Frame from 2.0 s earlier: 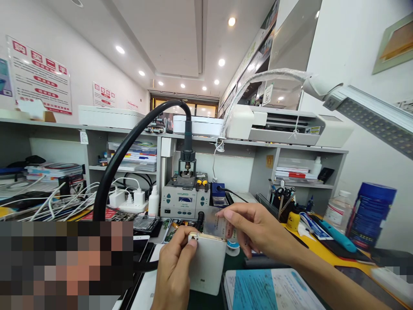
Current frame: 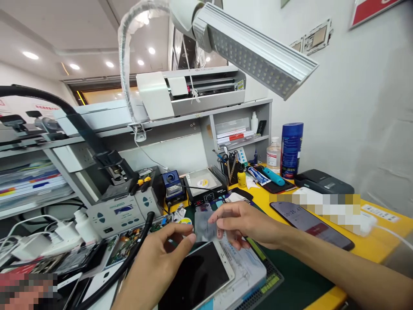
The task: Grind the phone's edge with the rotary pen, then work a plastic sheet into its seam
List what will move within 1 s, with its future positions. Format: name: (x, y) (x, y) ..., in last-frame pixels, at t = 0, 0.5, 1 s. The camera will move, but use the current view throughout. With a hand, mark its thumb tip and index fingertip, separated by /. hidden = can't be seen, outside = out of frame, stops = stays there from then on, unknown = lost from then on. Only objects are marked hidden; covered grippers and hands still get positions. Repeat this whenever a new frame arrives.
left hand: (196, 232)/(194, 232) (196, 227)/(194, 244) (183, 225)/(182, 235)
right hand: (215, 223)/(210, 225) (212, 228)/(208, 232) (225, 227)/(206, 232)

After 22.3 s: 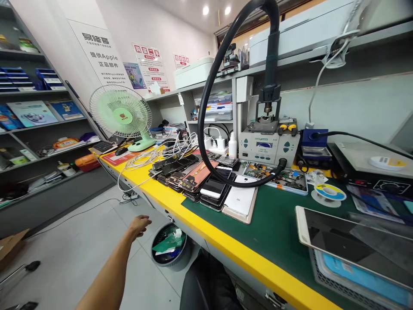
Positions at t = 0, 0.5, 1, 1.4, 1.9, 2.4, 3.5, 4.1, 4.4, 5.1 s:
translucent plastic pry card: (381, 245) (381, 245) (381, 245) (381, 245) (381, 245) (381, 245) hidden (401, 239) (400, 240) (404, 265)

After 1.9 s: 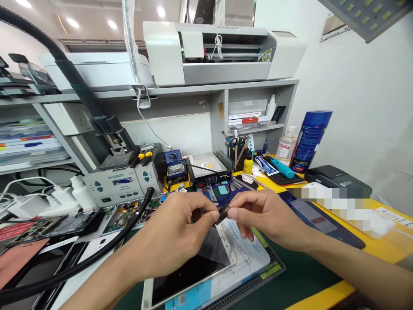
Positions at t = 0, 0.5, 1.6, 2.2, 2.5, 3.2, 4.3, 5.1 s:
translucent plastic pry card: (206, 247) (206, 247) hidden (198, 238) (198, 239) (208, 253) (221, 225) (222, 225)
small clear printed plastic film: (221, 214) (221, 218) (230, 207) (231, 198) (232, 201) (225, 209) (218, 250) (218, 254)
left hand: (220, 213)/(214, 232) (219, 198)/(209, 218) (220, 258)/(231, 260) (208, 206)/(206, 221) (210, 207)/(207, 225) (226, 225)/(225, 235) (215, 220)/(207, 220) (214, 222)/(209, 223)
right hand: (227, 215)/(228, 218) (229, 212)/(234, 222) (231, 200)/(236, 208) (235, 190)/(236, 198) (235, 195)/(237, 201) (232, 208)/(236, 204) (220, 250)/(227, 259) (223, 253)/(230, 262)

